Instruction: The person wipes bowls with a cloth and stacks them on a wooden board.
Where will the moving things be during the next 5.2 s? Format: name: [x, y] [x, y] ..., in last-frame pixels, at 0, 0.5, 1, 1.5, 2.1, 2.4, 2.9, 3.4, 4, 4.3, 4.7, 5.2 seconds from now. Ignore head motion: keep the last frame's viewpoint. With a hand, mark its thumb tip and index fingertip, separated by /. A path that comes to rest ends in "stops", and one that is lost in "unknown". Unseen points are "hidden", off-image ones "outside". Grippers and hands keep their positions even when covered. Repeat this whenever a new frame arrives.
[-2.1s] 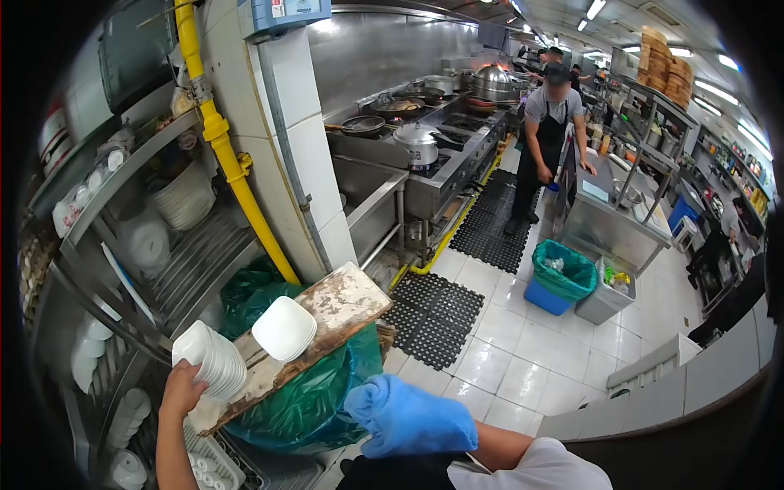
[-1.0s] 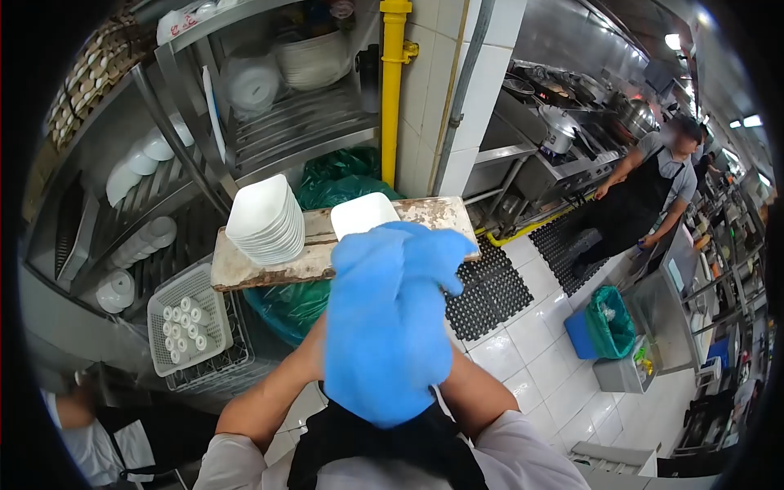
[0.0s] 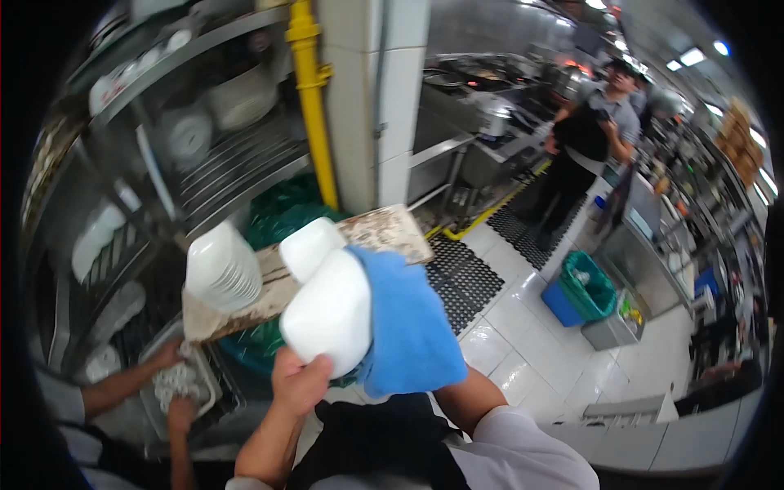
blue cloth: [410, 328] [415, 347] [393, 352] [377, 357] [381, 394] [412, 397] [409, 392] [409, 382] [408, 386] [408, 388] [369, 354] [278, 308]
white square bowl: [327, 315] [328, 332] [325, 361] [326, 341] [321, 298] [307, 255] [312, 249] stops
white square bowl: [211, 255] [211, 255] [211, 255] [211, 255] [211, 255] [211, 255] [211, 255] [210, 257] [212, 258] [213, 257] [210, 254] [228, 313]
left hand: [321, 357]/[330, 329] [289, 324]/[334, 318] [303, 336]/[330, 322] [291, 326]/[311, 309] [284, 285]/[295, 277] [278, 243]/[280, 246] [286, 242]/[280, 252] [209, 285]/[213, 272] [209, 279]/[209, 263] [218, 284]/[212, 268] [211, 279]/[216, 264] [227, 351]/[232, 336]
right hand: [363, 311]/[354, 278] [371, 352]/[371, 327] [355, 353]/[358, 334] [337, 380]/[336, 362] [344, 409]/[336, 395] [373, 401]/[364, 387] [362, 407]/[377, 380] [362, 403]/[386, 369] [363, 409]/[382, 376] [364, 407]/[386, 376] [329, 373]/[332, 317] [242, 295]/[254, 243]

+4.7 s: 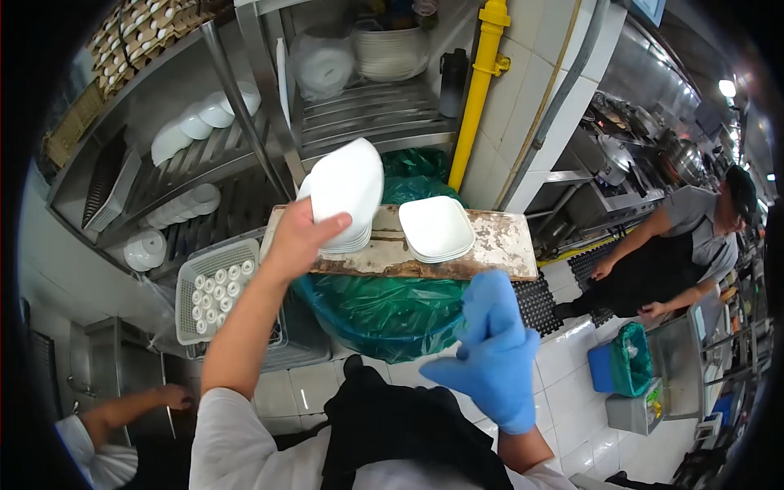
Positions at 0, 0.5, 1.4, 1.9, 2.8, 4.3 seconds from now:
blue cloth: [494, 353] [419, 275] [402, 294] [391, 305] [375, 301] [453, 350]
white square bowl: [347, 190] [351, 257] [339, 234] [352, 229] [379, 239] [434, 221]
left hand: [348, 216]/[354, 203] [345, 299]/[357, 286] [298, 265]/[327, 261] [314, 207]/[361, 217] [351, 242]/[378, 232] [408, 217]/[397, 192]
right hand: [444, 357]/[473, 305] [380, 247]/[410, 199] unknown

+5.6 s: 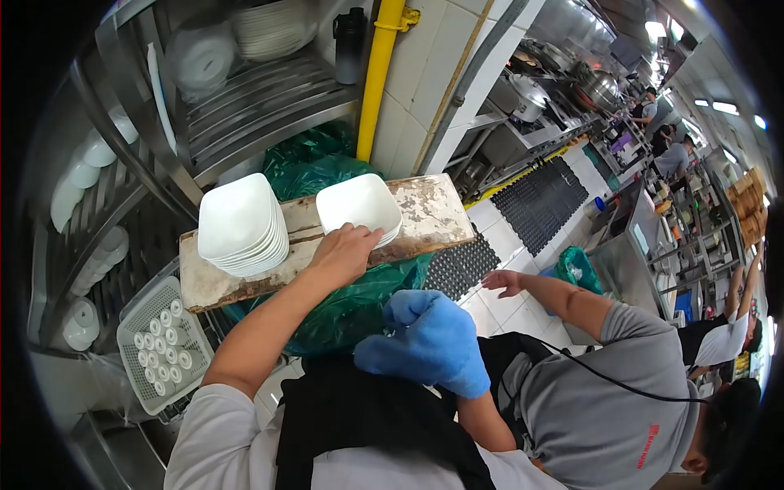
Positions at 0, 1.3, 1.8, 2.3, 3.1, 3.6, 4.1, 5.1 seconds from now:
blue cloth: [426, 343] [388, 283] [225, 201] [224, 215] [364, 305] [373, 299] [235, 243] [407, 343]
white square bowl: [235, 217] [235, 217] [235, 217] [235, 217] [239, 215] [239, 215] [280, 210] [357, 204]
left hand: [363, 246]/[378, 231] [414, 331]/[415, 295] [236, 269]/[183, 234] [245, 255]/[183, 222] [230, 265]/[229, 263] [246, 261]/[248, 235] [258, 286]/[263, 255] [367, 240]/[372, 220]
right hand: [394, 348]/[424, 333] [444, 294]/[406, 271] [236, 203]/[232, 149] [216, 258]/[223, 213] [393, 271]/[358, 255] [415, 280]/[377, 265] [231, 280]/[231, 195] [415, 335]/[403, 313]

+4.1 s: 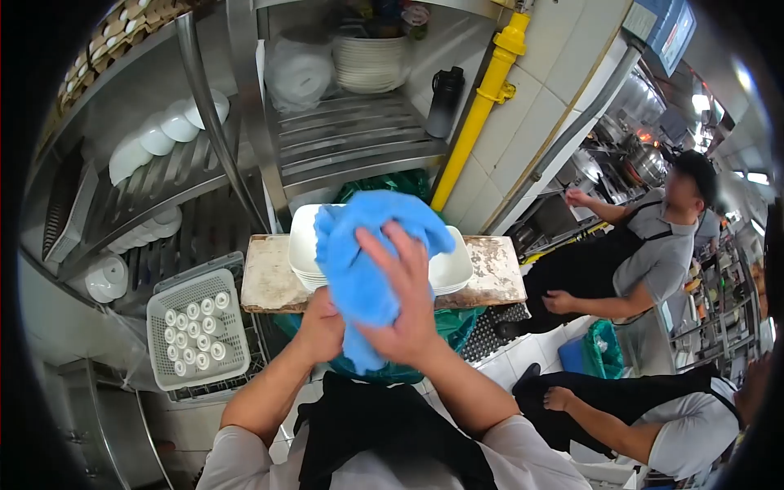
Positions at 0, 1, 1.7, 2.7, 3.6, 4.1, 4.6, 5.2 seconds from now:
blue cloth: [370, 263] [462, 379] [442, 389] [338, 231] [392, 358] [435, 372] [463, 333] [472, 293]
white square bowl: [373, 241] [437, 251] [439, 252] [437, 253] [437, 253] [437, 253] [437, 253] hidden
white square bowl: [311, 240] [311, 240] [311, 240] [311, 240] [311, 240] [327, 234] [340, 235] [425, 293]
left hand: [365, 305]/[375, 279] [440, 285]/[448, 268] [450, 289]/[449, 261] [333, 276]/[281, 226] [320, 276]/[320, 268] [325, 278]/[333, 266] [352, 279]/[354, 263] [411, 344]/[424, 335]
right hand: [351, 294]/[382, 223] [473, 374]/[462, 354] [448, 413]/[441, 379] [314, 261]/[320, 213] [411, 359]/[387, 341] [455, 374]/[431, 356] [483, 353]/[463, 317] [465, 245]/[440, 228]

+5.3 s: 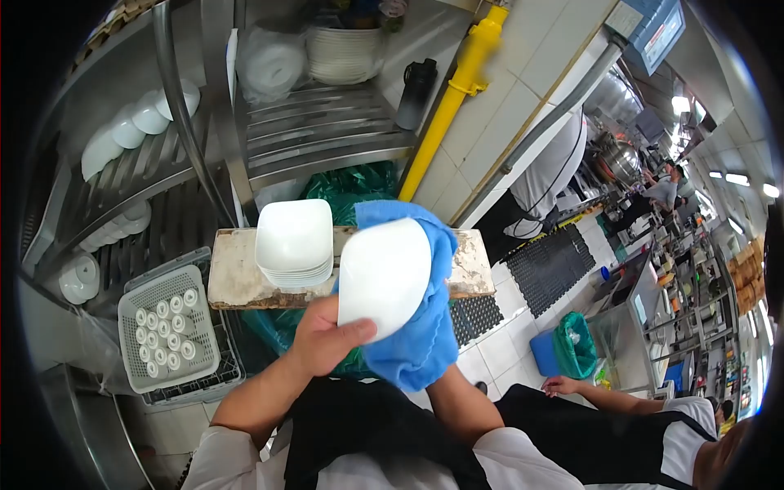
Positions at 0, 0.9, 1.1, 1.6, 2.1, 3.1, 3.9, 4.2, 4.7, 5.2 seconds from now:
blue cloth: [423, 312] [439, 377] [438, 371] [383, 352] [300, 237] [358, 354] [427, 347] [416, 295] [413, 299] [429, 369]
white square bowl: [383, 278] [402, 240] [402, 242] [403, 242] [403, 242] [403, 242] [403, 242] [403, 242] hidden hidden
white square bowl: [294, 235] [294, 235] [294, 235] [294, 235] [294, 235] [294, 235] [304, 235] [333, 230] [360, 283] [408, 232]
left hand: [369, 319]/[384, 303] [413, 275]/[413, 263] [414, 279]/[415, 263] [337, 262]/[325, 223] [295, 275]/[248, 223] [292, 277]/[300, 257] [304, 263]/[305, 243] [337, 263]/[347, 245] [355, 338]/[367, 323] [420, 272]/[425, 252]
right hand: [422, 262]/[399, 243] [442, 378]/[437, 359] [435, 376]/[451, 341] [403, 366]/[392, 304] [275, 255]/[283, 201] [376, 353]/[355, 329] [448, 357]/[430, 331] [379, 363]/[391, 298] [404, 242]/[387, 235] [429, 343]/[425, 325]

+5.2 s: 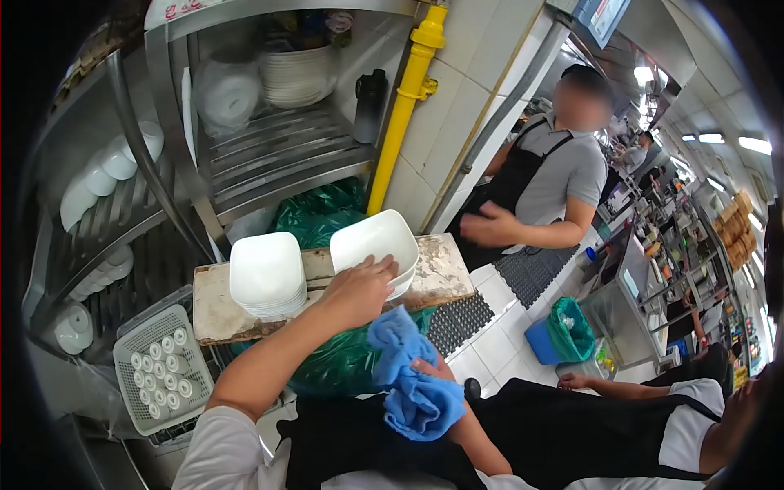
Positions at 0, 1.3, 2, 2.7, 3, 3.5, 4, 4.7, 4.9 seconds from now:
blue cloth: [413, 380] [294, 264] [255, 284] [381, 377] [390, 373] [354, 318] [381, 363] [406, 385] [413, 382]
white square bowl: [266, 267] [266, 267] [266, 267] [266, 267] [269, 264] [299, 265] [325, 301] [372, 247] [371, 251]
left hand: [390, 285]/[392, 264] [273, 309]/[222, 266] [269, 305]/[234, 269] [260, 314]/[264, 305] [271, 311]/[277, 292] [309, 315]/[315, 300] [310, 348]/[325, 321] [385, 280]/[385, 265] [386, 283]/[384, 270]
right hand: [409, 355]/[404, 336] [288, 279]/[291, 228] [255, 308]/[254, 283] [394, 377]/[372, 362] [406, 377]/[382, 357] [335, 374]/[342, 319] [354, 306]/[345, 298] [404, 374]/[402, 360] [415, 378]/[416, 355]

